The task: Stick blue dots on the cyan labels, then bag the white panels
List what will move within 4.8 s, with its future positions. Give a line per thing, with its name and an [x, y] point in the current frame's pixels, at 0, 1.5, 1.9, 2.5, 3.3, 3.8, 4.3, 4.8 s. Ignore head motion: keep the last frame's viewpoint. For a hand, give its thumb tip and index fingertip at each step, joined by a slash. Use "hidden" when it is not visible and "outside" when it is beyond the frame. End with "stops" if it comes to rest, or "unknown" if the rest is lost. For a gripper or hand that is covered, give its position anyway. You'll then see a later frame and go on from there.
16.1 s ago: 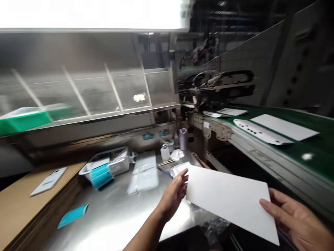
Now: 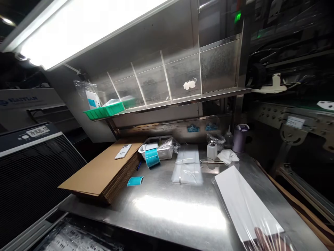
white plastic panel: hidden hidden hidden [279, 213] [266, 237] [245, 205] [249, 206] [255, 205]

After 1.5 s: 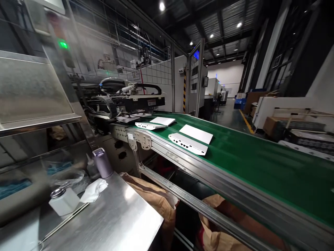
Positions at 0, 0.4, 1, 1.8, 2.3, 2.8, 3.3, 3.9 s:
white plastic panel: [305, 149] [231, 179] [142, 215] [144, 246] [128, 235] [127, 234] [131, 226] [136, 221]

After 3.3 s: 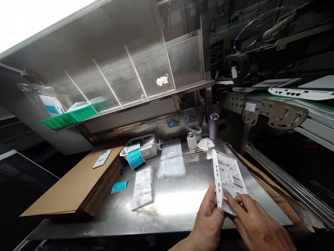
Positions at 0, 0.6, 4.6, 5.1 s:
white plastic panel: [229, 181] [233, 181] [213, 175] [213, 173]
left hand: [227, 207]/[219, 181] [227, 206]/[220, 182] [218, 209]/[219, 191] [233, 210]/[236, 207]
right hand: [241, 214]/[225, 192] [241, 214]/[225, 194] [225, 197]/[219, 185] outside

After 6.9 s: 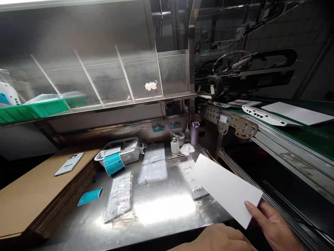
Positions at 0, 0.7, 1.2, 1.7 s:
white plastic panel: [225, 188] [198, 181] [188, 179] [180, 178]
left hand: outside [216, 203]/[212, 209] [161, 168]/[159, 169] [155, 172]/[153, 170]
right hand: [246, 203]/[238, 195] [218, 216]/[208, 197] unknown

